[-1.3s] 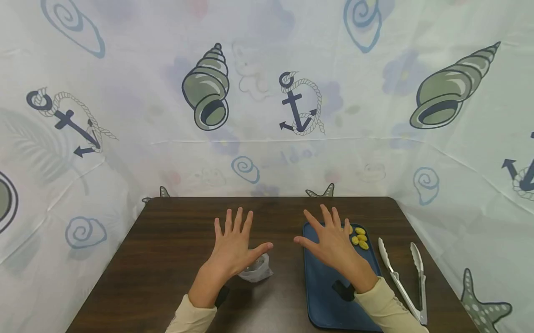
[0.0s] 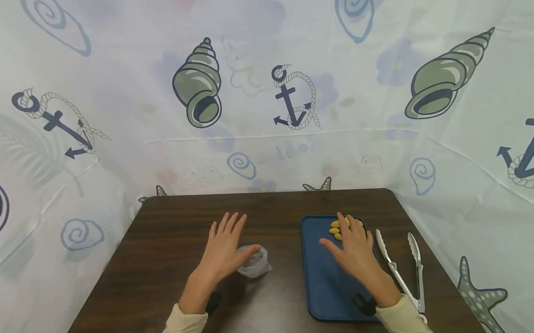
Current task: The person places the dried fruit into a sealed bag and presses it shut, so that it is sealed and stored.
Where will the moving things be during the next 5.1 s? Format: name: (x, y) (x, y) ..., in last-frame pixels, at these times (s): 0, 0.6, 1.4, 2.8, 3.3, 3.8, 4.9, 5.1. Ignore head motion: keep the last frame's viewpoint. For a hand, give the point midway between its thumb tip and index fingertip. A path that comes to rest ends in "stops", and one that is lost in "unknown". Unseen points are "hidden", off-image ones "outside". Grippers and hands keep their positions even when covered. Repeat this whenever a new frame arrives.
white metal tongs: (407, 273) (407, 273) (407, 273) (400, 262) stops
left hand: (246, 230) (242, 237) (241, 243) (243, 253) (244, 252) (246, 254) (239, 254) (238, 253)
right hand: (323, 226) (343, 237) (369, 245) (393, 257) stops

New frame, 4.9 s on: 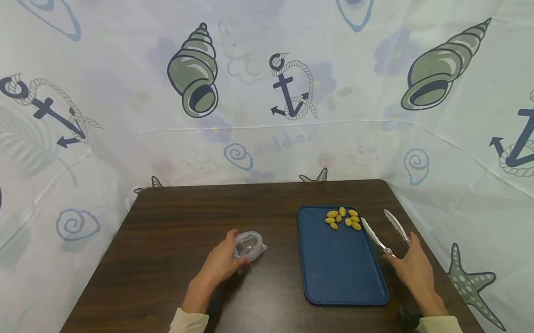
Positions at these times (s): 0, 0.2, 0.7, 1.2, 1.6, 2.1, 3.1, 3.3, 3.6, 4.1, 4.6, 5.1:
white metal tongs: (395, 245) (395, 246) (390, 247) (385, 249) (381, 248) (381, 248) (380, 247) (381, 246) (380, 245) (375, 244) (369, 243) (364, 243)
yellow dried fruit: (356, 226) (356, 226) (356, 226) (356, 226) (356, 226) (356, 225) (355, 226) (356, 222) (354, 220) (349, 217) (342, 216) (335, 216)
right hand: (391, 243) (390, 244) (384, 246) (379, 246) (376, 247) (375, 246) (374, 245) (374, 244) (372, 243) (367, 242) (360, 241) (354, 241)

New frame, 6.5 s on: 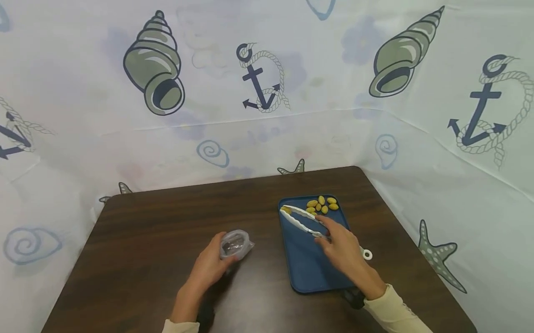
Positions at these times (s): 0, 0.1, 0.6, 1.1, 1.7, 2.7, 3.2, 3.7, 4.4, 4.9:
white metal tongs: (319, 228) (317, 230) (306, 231) (293, 234) (280, 240) (271, 246) (267, 247) (276, 242) (287, 241) (296, 239)
yellow dried fruit: (287, 210) (286, 211) (274, 213) (261, 217) (248, 225) (240, 234) (236, 237) (238, 247) stops
right hand: (307, 227) (306, 228) (296, 231) (284, 234) (272, 241) (263, 247) (260, 249) (268, 244) (280, 241) (288, 239)

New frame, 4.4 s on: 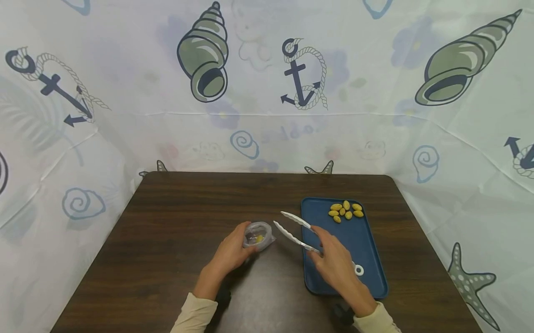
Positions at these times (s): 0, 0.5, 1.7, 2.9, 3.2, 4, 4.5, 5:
white metal tongs: (310, 240) (319, 239) (342, 239) (356, 240) (358, 241) (357, 241) (354, 238) (348, 235)
yellow dried fruit: (337, 219) (337, 219) (337, 219) (337, 219) (337, 219) (337, 217) (332, 213) (324, 210)
right hand: (303, 239) (311, 238) (335, 237) (350, 237) (352, 239) (350, 238) (345, 235) (339, 232)

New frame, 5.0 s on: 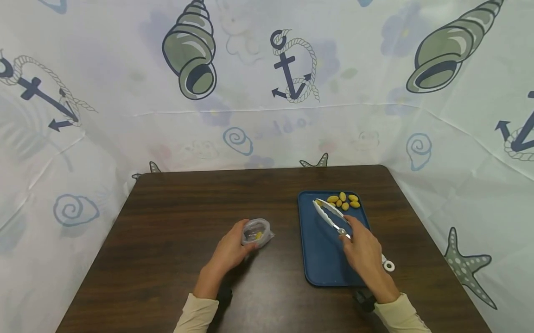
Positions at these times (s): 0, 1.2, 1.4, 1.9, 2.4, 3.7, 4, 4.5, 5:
white metal tongs: (345, 228) (323, 226) (320, 228) (312, 230) (304, 233) (295, 236) (300, 234) (311, 231) (321, 231)
yellow dried fruit: (320, 203) (297, 206) (293, 208) (284, 212) (275, 217) (261, 230) stops
right hand: (335, 225) (315, 226) (312, 228) (304, 231) (297, 234) (287, 236) (292, 235) (302, 231) (311, 230)

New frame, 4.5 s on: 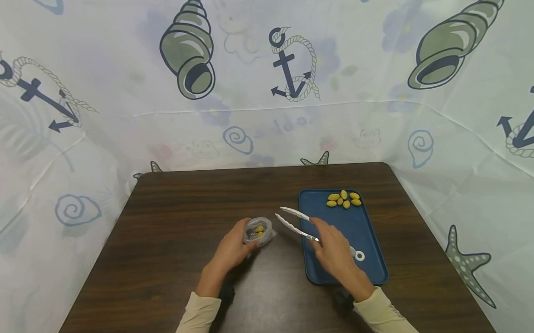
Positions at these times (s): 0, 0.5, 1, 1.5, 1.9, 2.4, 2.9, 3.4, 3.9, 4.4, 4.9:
white metal tongs: (311, 230) (321, 230) (331, 229) (339, 224) (347, 223) (355, 224) (355, 225) (354, 224) (354, 223) (350, 222) (346, 223)
yellow dried fruit: (331, 203) (331, 203) (331, 203) (331, 203) (331, 203) (331, 203) (331, 202) (328, 200) (326, 197) (321, 195) (315, 196)
right hand: (302, 230) (311, 229) (321, 226) (331, 221) (339, 219) (348, 221) (348, 223) (347, 222) (347, 221) (342, 221) (337, 221)

